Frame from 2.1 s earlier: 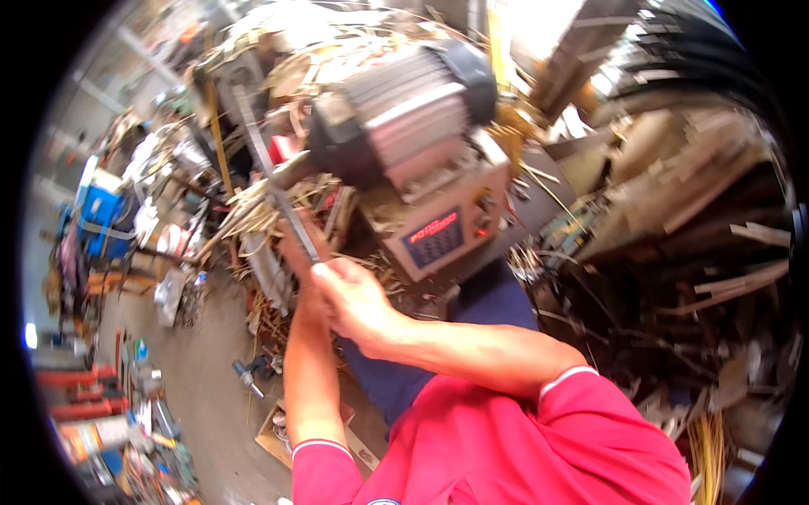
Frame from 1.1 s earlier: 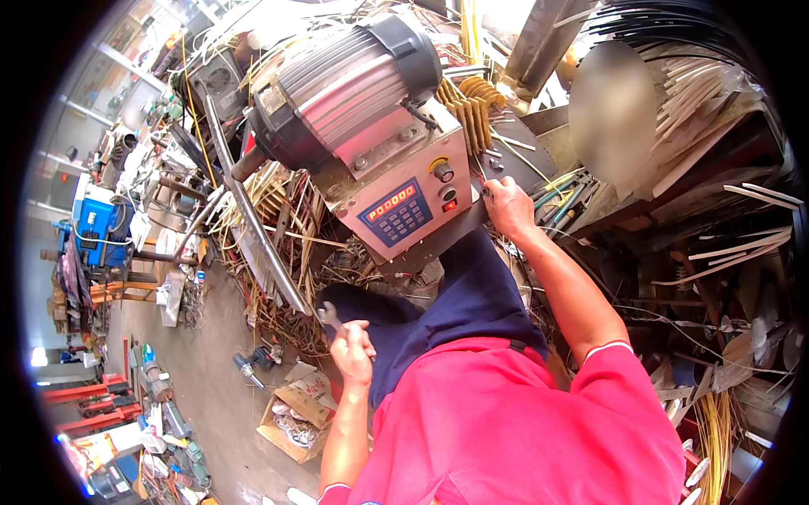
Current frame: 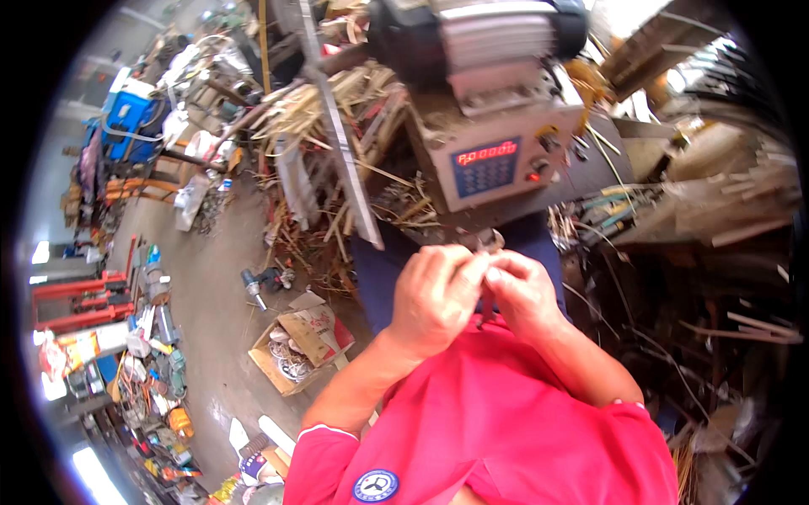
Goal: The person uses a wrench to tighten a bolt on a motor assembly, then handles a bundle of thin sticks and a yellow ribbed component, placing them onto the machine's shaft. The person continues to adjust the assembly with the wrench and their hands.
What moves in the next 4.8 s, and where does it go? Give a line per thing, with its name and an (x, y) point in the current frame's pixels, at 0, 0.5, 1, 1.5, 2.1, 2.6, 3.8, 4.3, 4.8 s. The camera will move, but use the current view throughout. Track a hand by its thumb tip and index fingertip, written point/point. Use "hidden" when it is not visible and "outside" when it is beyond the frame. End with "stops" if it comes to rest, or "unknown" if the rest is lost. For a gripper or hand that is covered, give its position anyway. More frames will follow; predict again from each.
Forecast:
steel open-end wrench: (489, 271) (509, 273) (500, 275) (492, 276) (490, 277) (491, 279) (499, 273) stops
left hand: (472, 279)/(484, 252) (366, 263)/(352, 238) (216, 145)/(240, 147) (217, 132)/(232, 152) (197, 138)/(214, 130) (232, 128)/(231, 144) (223, 135)/(218, 131) (189, 135)/(217, 134) (203, 133)/(221, 128)
right hand: (487, 272)/(478, 268) (516, 252)/(506, 254) unknown

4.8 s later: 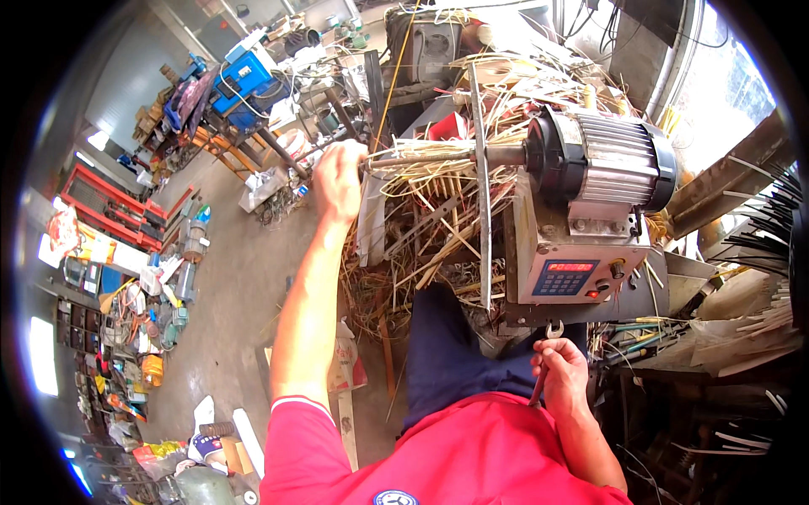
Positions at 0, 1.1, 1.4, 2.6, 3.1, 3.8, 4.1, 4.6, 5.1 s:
left hand: (350, 147)/(364, 151) (383, 169)/(375, 154) (374, 179)/(366, 154) (389, 159)/(382, 157) (390, 138)/(380, 163) (393, 131)/(381, 146) (403, 144)/(388, 159) (414, 146)/(391, 164) (408, 138)/(392, 160)

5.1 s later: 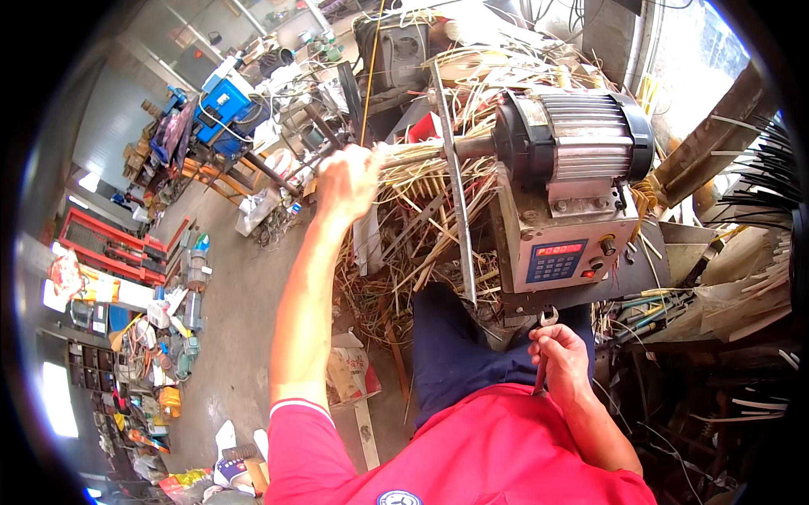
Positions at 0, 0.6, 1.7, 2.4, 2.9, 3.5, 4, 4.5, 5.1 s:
left hand: (377, 146)/(367, 169) (378, 150)/(365, 177) (380, 166)/(368, 161) (370, 159)/(376, 165) (381, 158)/(383, 161) (365, 152)/(372, 153) (367, 148)/(381, 149) (373, 155)/(378, 154) (402, 161)/(395, 147)

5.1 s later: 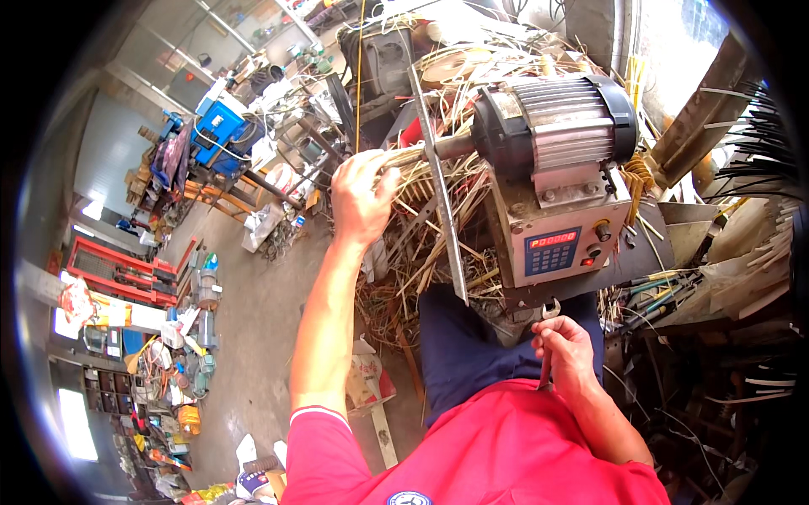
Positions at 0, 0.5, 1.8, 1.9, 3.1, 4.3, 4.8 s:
left hand: (386, 167)/(379, 155) (388, 175)/(380, 161) (403, 172)/(387, 161) (402, 168)/(388, 161) (398, 171)/(388, 172) (366, 114)/(380, 155) (411, 137)/(400, 180)

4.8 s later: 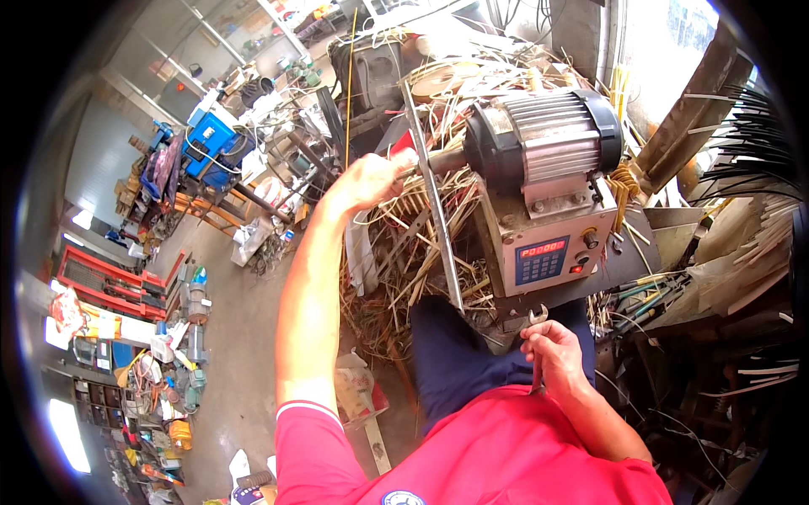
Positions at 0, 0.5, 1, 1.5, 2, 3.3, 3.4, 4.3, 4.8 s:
steel open-end wrench: (538, 351) (539, 349) (537, 349) (539, 349) (539, 350) (540, 351) (539, 352) (533, 340) (449, 293)
small metal nut: (390, 177) (392, 177) (393, 176) (403, 173) (403, 174) (419, 169) stops
left hand: (406, 151)/(394, 192) (405, 143)/(395, 173) (377, 136)/(382, 168) (404, 131)/(400, 176) (393, 113)/(404, 159) (415, 123)/(406, 170) (404, 112)/(403, 161) (414, 175)/(408, 176) (459, 333)/(455, 313)

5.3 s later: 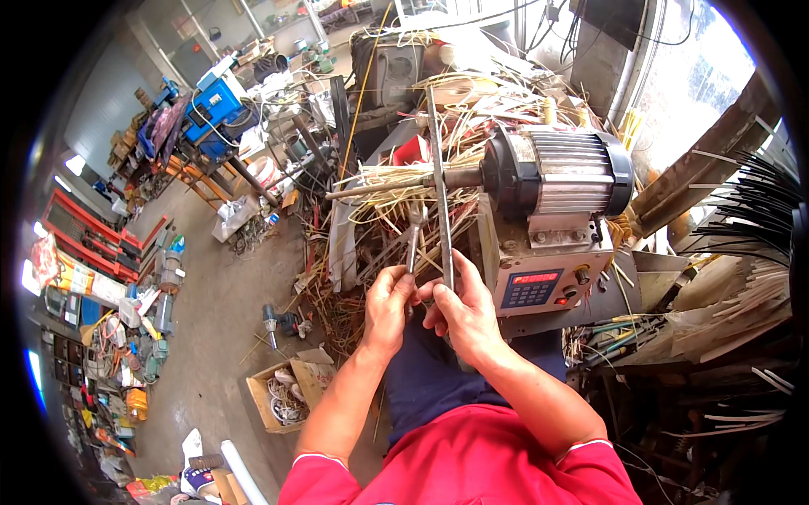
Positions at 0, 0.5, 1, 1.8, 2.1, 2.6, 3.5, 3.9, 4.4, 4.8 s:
steel open-end wrench: (412, 250) (419, 231) (419, 231) (412, 223) (414, 224) (419, 223) (400, 319) (582, 340) (612, 293) (611, 299)
small metal nut: (427, 181) (427, 181) (428, 180) (426, 178) (424, 179) (426, 178) hidden hidden hidden (453, 184)
left hand: (407, 274)/(412, 269) (411, 256)/(410, 239) (414, 261)/(421, 244) (407, 244)/(415, 236) (404, 235)/(417, 241) (423, 243)/(424, 240) (410, 343)/(416, 327) (530, 393)/(541, 377) (589, 498)/(613, 484) (441, 286)/(421, 257)
right hand: (437, 287)/(448, 253) (436, 286)/(447, 253) (436, 287)/(445, 252) (432, 286)/(442, 251) (447, 266)/(435, 264) (449, 261)/(441, 269) (474, 381)/(486, 334) (593, 324)/(582, 325) (606, 289)/(612, 284) (606, 308)/(609, 298)

